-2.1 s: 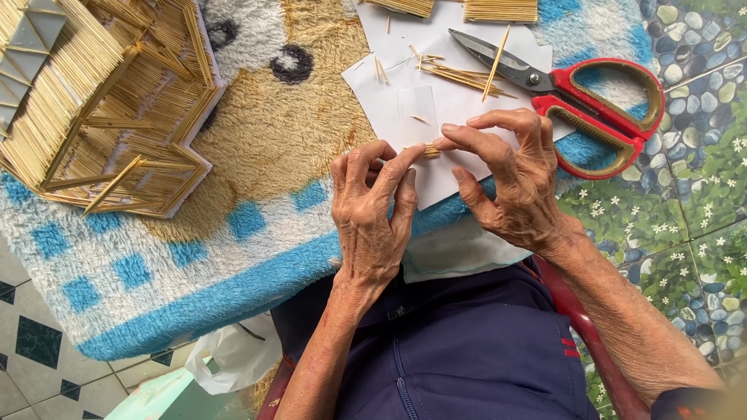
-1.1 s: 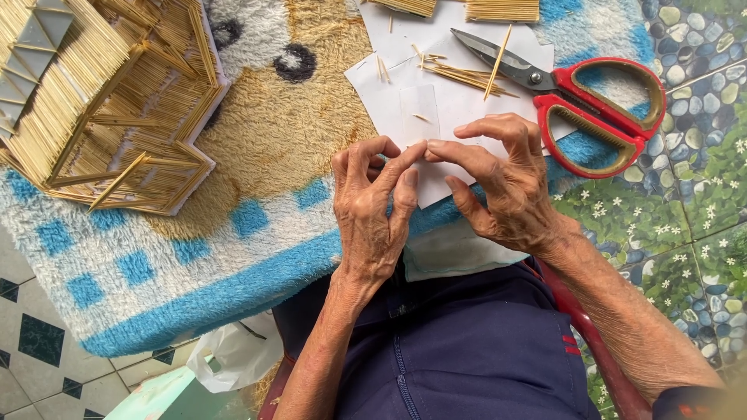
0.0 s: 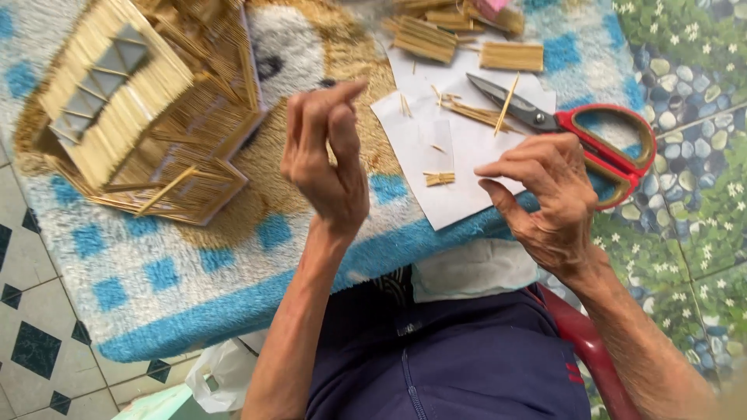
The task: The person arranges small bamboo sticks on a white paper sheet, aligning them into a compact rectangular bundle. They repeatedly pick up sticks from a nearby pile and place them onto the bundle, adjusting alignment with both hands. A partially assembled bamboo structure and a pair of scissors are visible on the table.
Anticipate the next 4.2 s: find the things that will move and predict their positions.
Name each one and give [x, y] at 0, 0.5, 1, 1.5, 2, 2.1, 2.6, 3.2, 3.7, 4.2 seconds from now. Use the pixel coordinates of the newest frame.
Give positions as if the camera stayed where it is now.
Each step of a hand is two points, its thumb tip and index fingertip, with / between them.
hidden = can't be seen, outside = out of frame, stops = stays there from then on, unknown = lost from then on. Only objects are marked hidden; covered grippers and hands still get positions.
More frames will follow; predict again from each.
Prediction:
long bamboo toothpick: [507, 104] [507, 104] [487, 137] [470, 166] [454, 158] [448, 158] [448, 163] [444, 166] stops
left hand: [342, 113]/[357, 92] [303, 8]/outside [302, 8]/[327, 4] [309, 18]/[329, 34] [318, 15]/[323, 54] [320, 16]/[323, 52] [322, 17]/[320, 57] [319, 29]/[314, 62] [328, 16]/[321, 53] [372, 122]/[385, 115]
right hand: [481, 171]/[484, 168] [520, 108]/[531, 98] [496, 108]/[497, 95] [473, 164]/[488, 152] [458, 156]/[475, 146] [450, 157]/[463, 149] [451, 161]/[467, 152] [448, 164]/[461, 154] [447, 163]/[462, 155] [448, 166]/[459, 160]

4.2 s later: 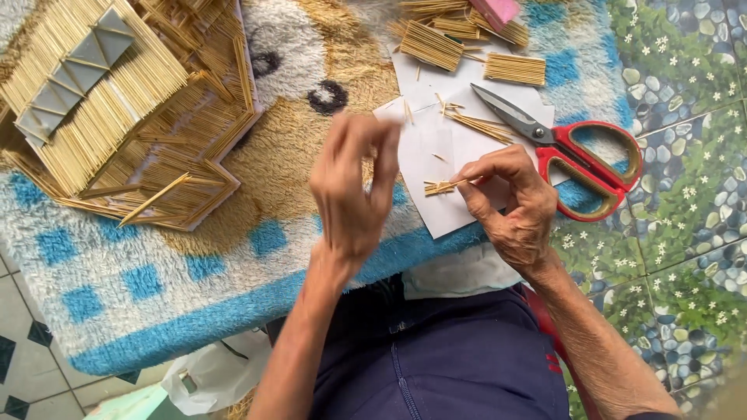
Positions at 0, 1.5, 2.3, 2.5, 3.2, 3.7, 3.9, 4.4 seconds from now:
left hand: [386, 135]/[400, 127] [428, 220]/[429, 193] [429, 220]/[430, 194] [427, 220]/[429, 193] [425, 220]/[429, 195] [424, 220]/[427, 197] [424, 221]/[425, 197] [420, 222]/[421, 200]
right hand: [458, 179]/[469, 174] [453, 176]/[466, 174] [457, 174]/[470, 169] [454, 178]/[471, 171] [452, 176]/[468, 172] [451, 175]/[468, 177] [442, 179]/[459, 178] [452, 178]/[468, 177]

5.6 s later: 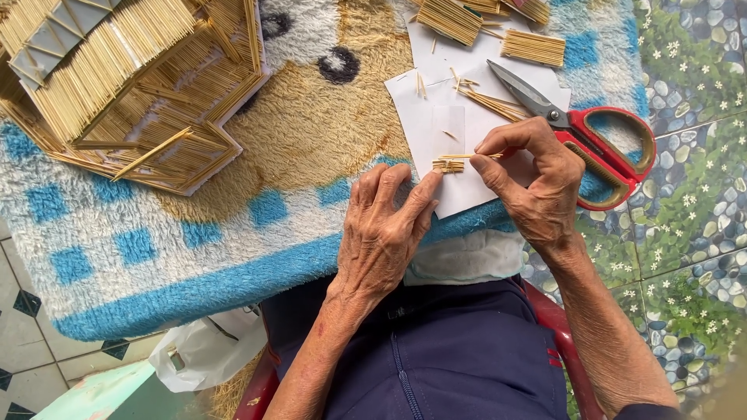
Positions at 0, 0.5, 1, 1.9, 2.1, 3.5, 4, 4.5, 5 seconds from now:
long bamboo toothpick: [472, 156] [470, 160] [475, 162] [479, 161] [480, 160] [491, 162] [493, 163] [520, 146] [527, 155]
right hand: [468, 151]/[482, 150] [468, 156]/[485, 156] [469, 156]/[486, 156] [472, 154]/[487, 154] [470, 155]/[486, 155] [475, 155]/[492, 160] [476, 156]/[493, 161] [499, 141]/[518, 145] [520, 146]/[528, 144]

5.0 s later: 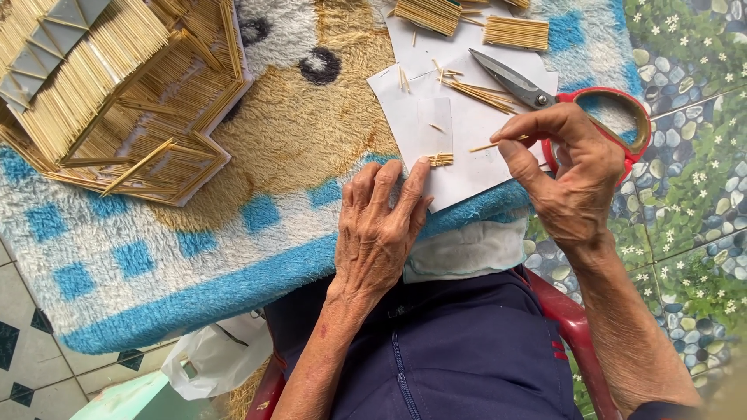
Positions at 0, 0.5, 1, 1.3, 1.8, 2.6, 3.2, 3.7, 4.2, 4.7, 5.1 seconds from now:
long bamboo toothpick: [500, 144] [495, 149] [488, 112] stops
short bamboo stick piece: hidden hidden hidden hidden hidden [430, 142] hidden hidden [427, 139] [418, 154] [417, 155]
right hand: [504, 135]/[511, 132] [492, 139]/[501, 125] [495, 107]/[500, 83] [436, 173]/[433, 148] [432, 168]/[431, 152] [457, 122]/[458, 119] [430, 134]/[425, 135] [428, 139]/[432, 139] [433, 141]/[438, 143] [428, 143]/[427, 144] [418, 144]/[424, 145]

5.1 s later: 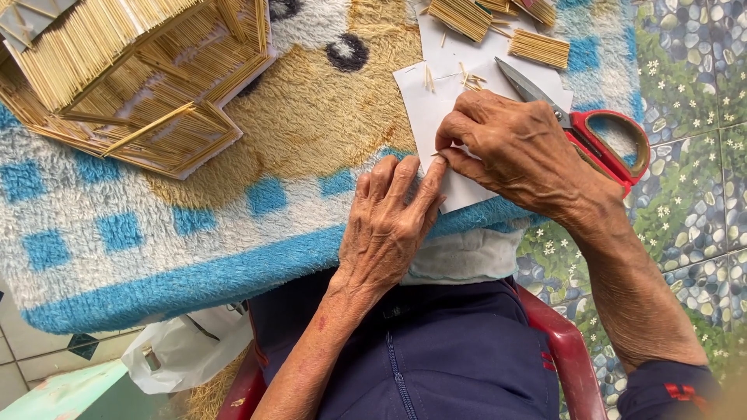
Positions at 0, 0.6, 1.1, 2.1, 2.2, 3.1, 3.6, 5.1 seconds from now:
small bundle of short bamboo sticks: [453, 162] [452, 162] [452, 163] [462, 162] [462, 162] [460, 159] [450, 148] [443, 145]
left hand: [442, 192]/[441, 158] [442, 193]/[443, 157] [442, 192]/[440, 161] [445, 190]/[451, 158] [446, 191]/[452, 159] outside outside [335, 96]/[337, 102]
right hand: [444, 141]/[450, 142] [455, 152]/[459, 153] [458, 147]/[456, 146] [463, 163]/[464, 156] [465, 162]/[463, 156] [461, 161]/[463, 158] [474, 132]/[462, 132] [453, 139]/[442, 143]

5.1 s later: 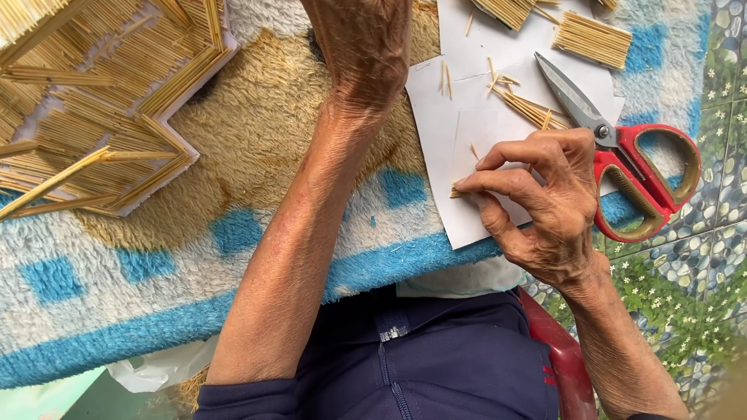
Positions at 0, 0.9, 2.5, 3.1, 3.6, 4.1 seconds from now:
small bundle of short bamboo sticks: [463, 189] [465, 186] [470, 183] [475, 193] [483, 201] [485, 199]
left hand: [320, 75]/[322, 83] [311, 93]/[311, 103] [358, 12]/[355, 39] unknown
right hand: [476, 179]/[461, 183] [491, 176]/[480, 172] [495, 188]/[490, 182] [520, 179]/[512, 178] [517, 199]/[516, 199] [510, 203]/[512, 201]

